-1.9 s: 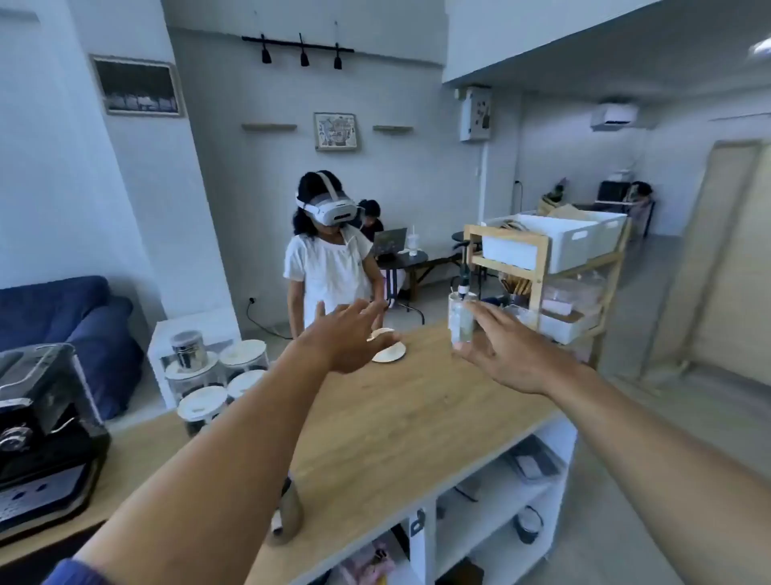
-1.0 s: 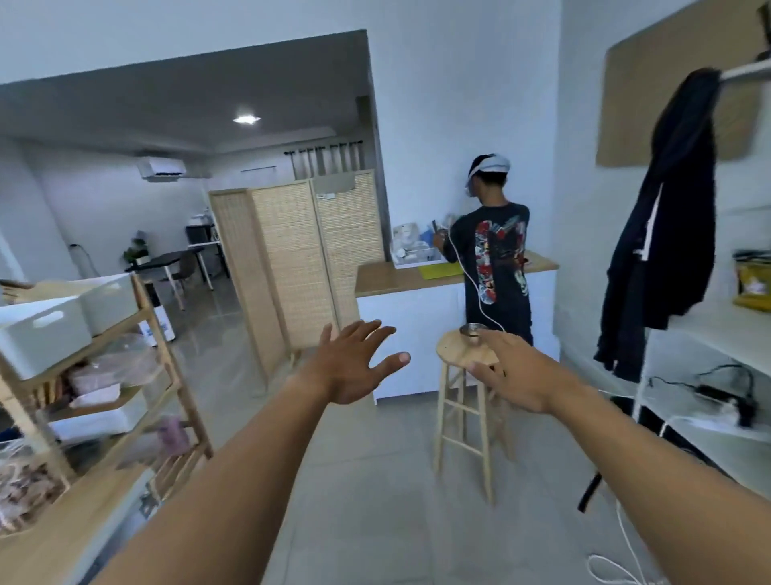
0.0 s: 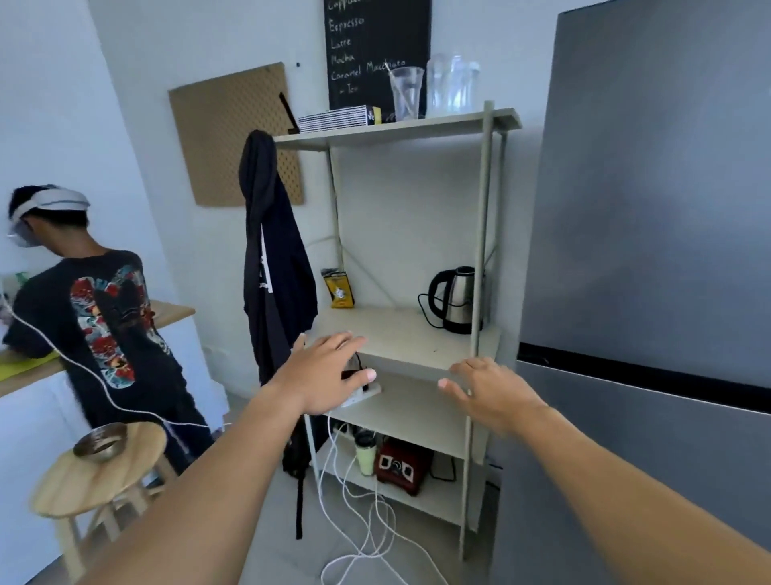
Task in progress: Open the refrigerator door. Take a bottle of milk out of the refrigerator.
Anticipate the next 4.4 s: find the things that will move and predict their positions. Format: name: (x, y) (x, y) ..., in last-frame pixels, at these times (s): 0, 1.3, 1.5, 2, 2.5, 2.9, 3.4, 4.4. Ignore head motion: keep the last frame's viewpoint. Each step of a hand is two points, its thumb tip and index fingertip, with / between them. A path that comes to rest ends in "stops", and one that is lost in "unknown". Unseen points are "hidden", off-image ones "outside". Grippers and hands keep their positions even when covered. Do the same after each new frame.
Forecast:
grey lower refrigerator door: (626, 495) (705, 491) (704, 494) (699, 493) (672, 528) outside outside outside
left hand: (373, 367)/(367, 334) (555, 335)/(607, 281) (555, 336)/(607, 280) (554, 334)/(605, 281) (575, 348)/(589, 307) (551, 412)/(576, 393) (667, 552)/(718, 524) outside
right hand: (441, 379)/(451, 365) (587, 415)/(586, 383) (593, 427)/(589, 394) (593, 426)/(588, 398) (606, 414)/(598, 400) (676, 496)/(650, 467) outside unknown

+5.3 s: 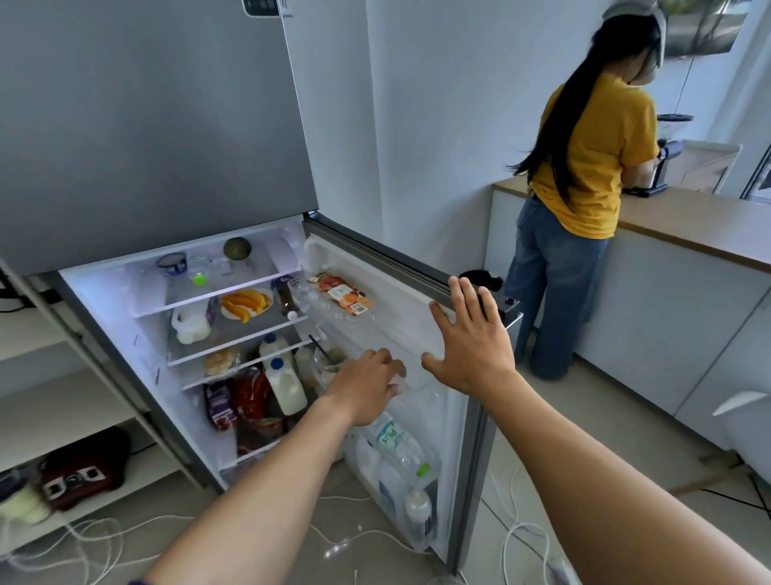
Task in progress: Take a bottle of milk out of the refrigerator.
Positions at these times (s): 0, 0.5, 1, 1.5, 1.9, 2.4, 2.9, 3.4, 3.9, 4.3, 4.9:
grey lower refrigerator door: (410, 392) (426, 359) (426, 359) (426, 359) (426, 359) (426, 359) (426, 359) (415, 379) (410, 384) (373, 395) (242, 375)
white plastic milk jug: hidden (349, 441) (349, 441) (349, 441) (342, 436) (304, 426) (261, 408) (292, 365) (310, 377) (218, 407) (65, 403)
blue bottle cap: hidden hidden (371, 438) (371, 438) (357, 435) (302, 404) (259, 354) (278, 282) (289, 288) (192, 311) (20, 305)
left hand: (400, 383)/(406, 365) (299, 463)/(298, 429) (331, 465)/(329, 451) (372, 464)/(367, 461) (367, 449)/(364, 461) (311, 421)/(311, 439) (265, 374)/(260, 389) (284, 301)/(279, 320) (297, 313)/(291, 337) (203, 335)/(198, 361) (34, 331)/(34, 365)
right hand: (418, 348)/(433, 293) (344, 437)/(348, 441) (354, 421)/(358, 414) (361, 435)/(358, 425) (359, 433)/(358, 420) (359, 429)/(358, 413) (312, 388)/(316, 390) (372, 308)/(372, 280) (393, 338)/(400, 293) (333, 365)/(353, 339) (138, 356)/(164, 373)

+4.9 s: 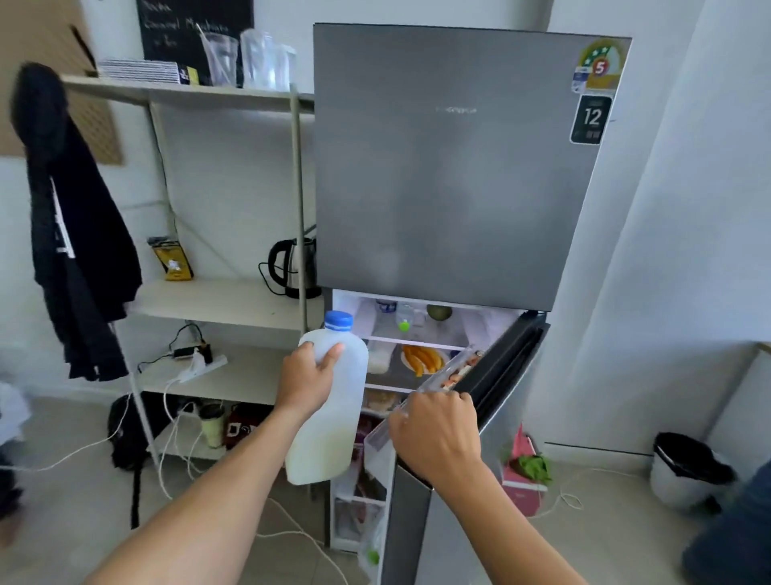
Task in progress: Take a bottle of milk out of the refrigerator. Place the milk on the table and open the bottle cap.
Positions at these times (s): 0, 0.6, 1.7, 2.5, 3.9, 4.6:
grey lower refrigerator door: (458, 458) (402, 393) (417, 355) (345, 346) hidden hidden
white plastic milk jug: (326, 404) (255, 343) (266, 328) (147, 365) hidden hidden
blue bottle cap: (339, 321) (258, 277) (264, 273) (113, 302) hidden hidden
left hand: (336, 342)/(321, 364) (260, 296)/(244, 318) (265, 290)/(253, 310) (127, 318)/(127, 347) unknown
right hand: (402, 403)/(419, 431) (332, 333)/(337, 333) (334, 333)/(344, 300) (146, 431)/(188, 368) unknown

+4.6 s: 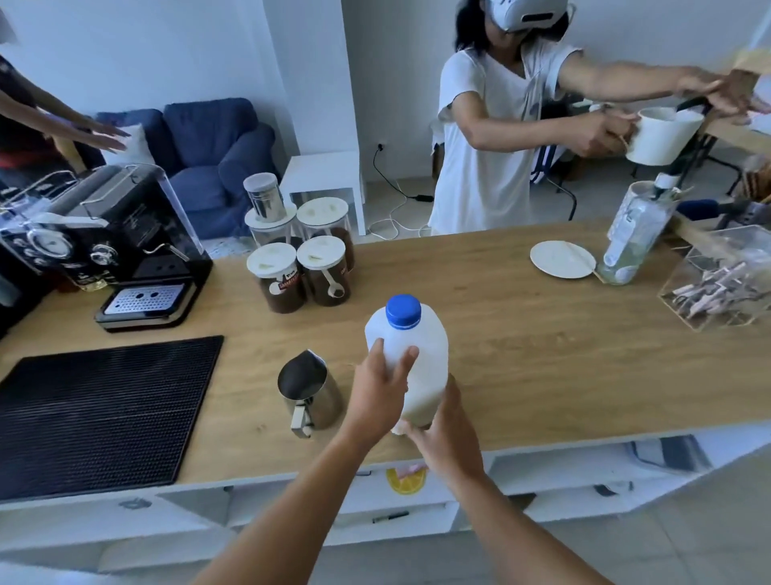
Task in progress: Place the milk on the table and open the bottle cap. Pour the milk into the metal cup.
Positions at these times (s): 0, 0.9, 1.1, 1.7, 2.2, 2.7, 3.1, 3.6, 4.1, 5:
white plastic milk jug: (410, 365) (388, 371) (388, 369) (390, 367) (390, 361) (390, 356) (392, 355) (392, 360) (387, 359) (373, 443)
blue bottle cap: (404, 310) (380, 311) (383, 312) (383, 309) (413, 281) (471, 396) (454, 420) (444, 422) (431, 425) hidden
left hand: (411, 347)/(395, 370) (399, 358)/(383, 388) (398, 356)/(382, 386) (399, 356)/(386, 383) (396, 350)/(390, 370) (394, 345)/(388, 371) (393, 346)/(387, 372) (377, 377)/(349, 361) (303, 413)/(311, 431) (270, 412)/(252, 441)
right hand: (398, 421)/(440, 375) (372, 309)/(412, 321) (380, 318)/(387, 303) (396, 323)/(372, 303) (407, 291)/(406, 265) (463, 400)/(470, 390) (452, 432)/(456, 404) (420, 393)/(415, 401) (368, 350)/(366, 377) (327, 389)/(357, 406)

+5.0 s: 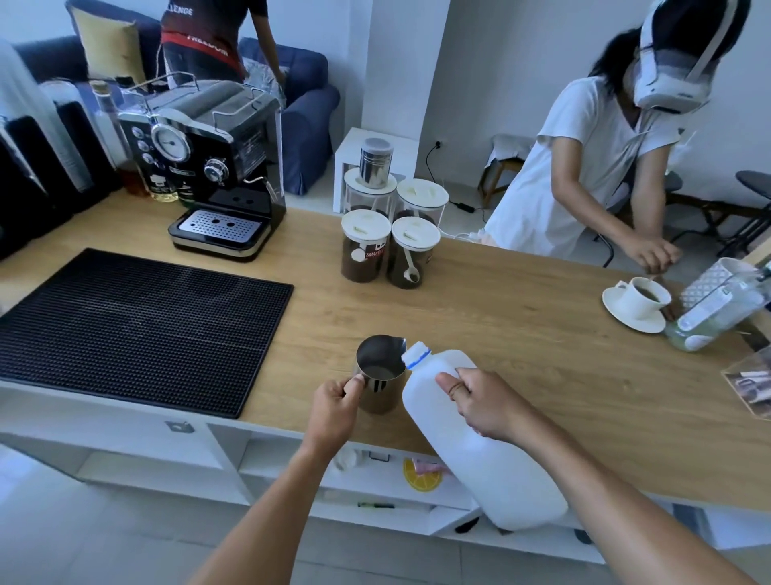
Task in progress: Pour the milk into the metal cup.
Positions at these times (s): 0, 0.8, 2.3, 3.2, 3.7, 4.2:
white plastic milk jug: (479, 440) (479, 419) (483, 411) stops
right hand: (439, 373)/(466, 399) (420, 358)/(456, 383) (415, 355)/(451, 380) (412, 358)/(451, 381) (413, 358)/(442, 382) (410, 359)/(453, 382)

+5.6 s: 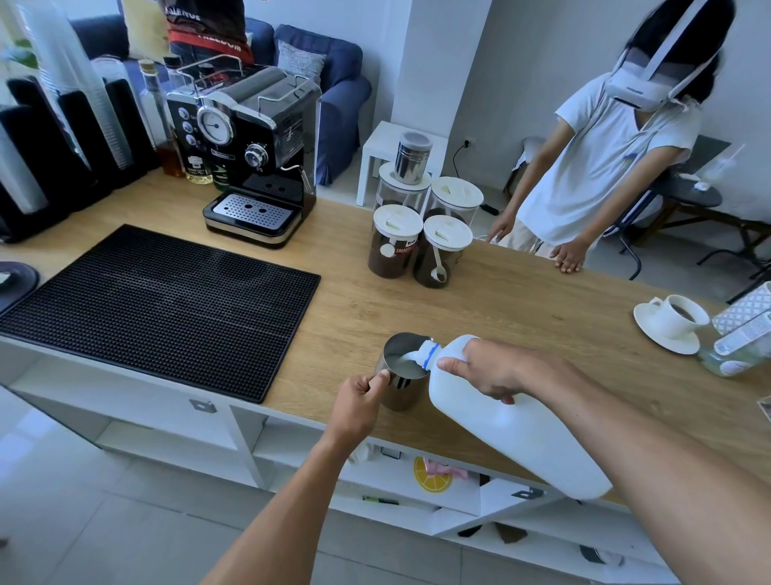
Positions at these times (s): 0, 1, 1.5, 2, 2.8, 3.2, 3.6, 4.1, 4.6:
right hand: (439, 359)/(483, 389) (439, 356)/(483, 384) (438, 357)/(485, 385) (439, 357)/(480, 383) (440, 355)/(468, 375) (443, 357)/(471, 373) (437, 356)/(484, 382) stops

